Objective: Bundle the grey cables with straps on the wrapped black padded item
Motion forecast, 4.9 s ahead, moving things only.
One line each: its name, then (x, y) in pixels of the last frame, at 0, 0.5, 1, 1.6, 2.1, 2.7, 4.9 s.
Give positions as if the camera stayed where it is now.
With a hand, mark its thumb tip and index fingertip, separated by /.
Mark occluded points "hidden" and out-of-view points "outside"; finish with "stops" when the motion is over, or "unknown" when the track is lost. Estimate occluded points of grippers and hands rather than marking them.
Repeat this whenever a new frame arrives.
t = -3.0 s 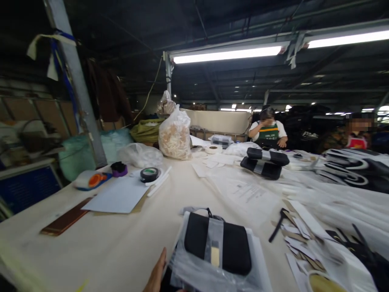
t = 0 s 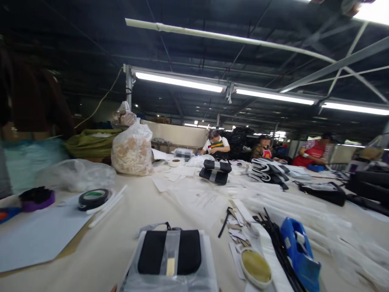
plastic-wrapped black padded item with grey cables: (170, 264) (170, 264) (170, 264) (169, 274) (173, 261) (170, 274) outside
right hand: (260, 248)/(251, 238) (260, 241)/(254, 235) (229, 275)/(234, 250) (203, 248)/(213, 240) (201, 254)/(211, 243) (199, 253)/(208, 244) (204, 249)/(196, 252)

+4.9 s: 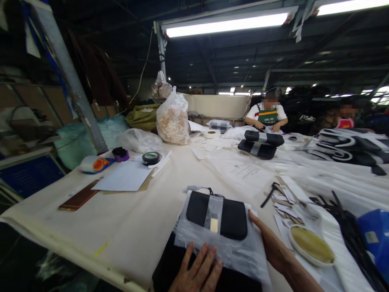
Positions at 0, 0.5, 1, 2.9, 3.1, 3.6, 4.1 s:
plastic-wrapped black padded item with grey cables: (213, 239) (181, 224) (147, 208) (198, 229) (198, 218) (199, 209) (200, 207)
right hand: (248, 212)/(237, 212) (254, 213)/(238, 224) (235, 206)/(235, 199) unknown

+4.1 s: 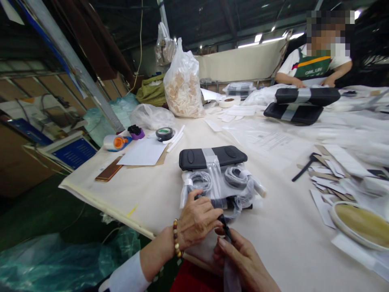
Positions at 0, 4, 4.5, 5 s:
plastic-wrapped black padded item with grey cables: (217, 180) (201, 173) (206, 177) (225, 173)
white foam strip: hidden hidden outside (223, 191)

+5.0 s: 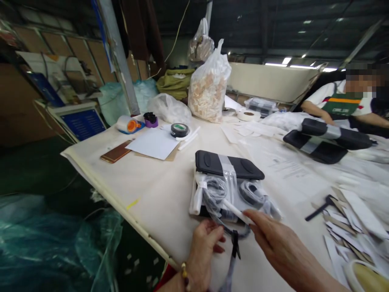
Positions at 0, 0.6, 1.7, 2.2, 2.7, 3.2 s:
white foam strip: (237, 213) (229, 219) (221, 218) (227, 226) (236, 227) (232, 226)
left hand: (221, 229)/(220, 226) (213, 226)/(222, 216) (212, 203)/(212, 204) (232, 238)/(229, 212) (231, 239)/(230, 218) (226, 239)/(226, 222)
right hand: (253, 225)/(242, 217) (245, 228)/(235, 227) (234, 224)/(227, 230) (232, 221)/(227, 223) (254, 227)/(241, 222) (246, 218)/(237, 226)

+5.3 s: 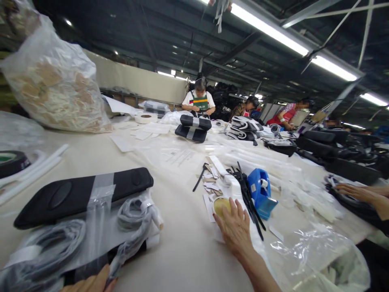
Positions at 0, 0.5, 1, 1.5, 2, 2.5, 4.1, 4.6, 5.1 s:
long white and brown cardboard strip: (208, 208) (208, 208) (209, 204) (203, 208) (139, 287) (143, 281) (203, 202) stops
short white and brown cardboard strip: hidden hidden hidden hidden hidden hidden (215, 186) (130, 291) (110, 261)
right hand: (218, 214)/(220, 207) (219, 215)/(223, 225) (216, 214)/(211, 214) (206, 221)/(208, 220) outside/(146, 289) (152, 287)/(156, 287) (216, 185)/(218, 189) outside (111, 273)/(117, 277)

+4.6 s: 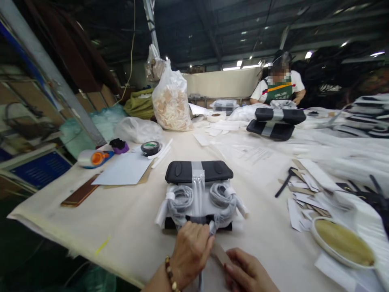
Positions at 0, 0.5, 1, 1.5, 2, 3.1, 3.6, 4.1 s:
short white and brown cardboard strip: (221, 255) (207, 223) (209, 221) (208, 220) (207, 218) (215, 226) stops
left hand: (213, 233)/(211, 240) (213, 234)/(211, 238) (212, 233)/(214, 227) (208, 231)/(204, 214) (210, 233)/(213, 226) (211, 230)/(214, 225) (211, 231)/(219, 230) (211, 231)/(219, 229)
right hand: (224, 264)/(223, 269) (209, 232)/(209, 237) (213, 235)/(213, 239) (215, 230)/(216, 232) (214, 230)/(215, 230) (220, 229)/(216, 231) (220, 227)/(218, 232) (222, 225)/(218, 231)

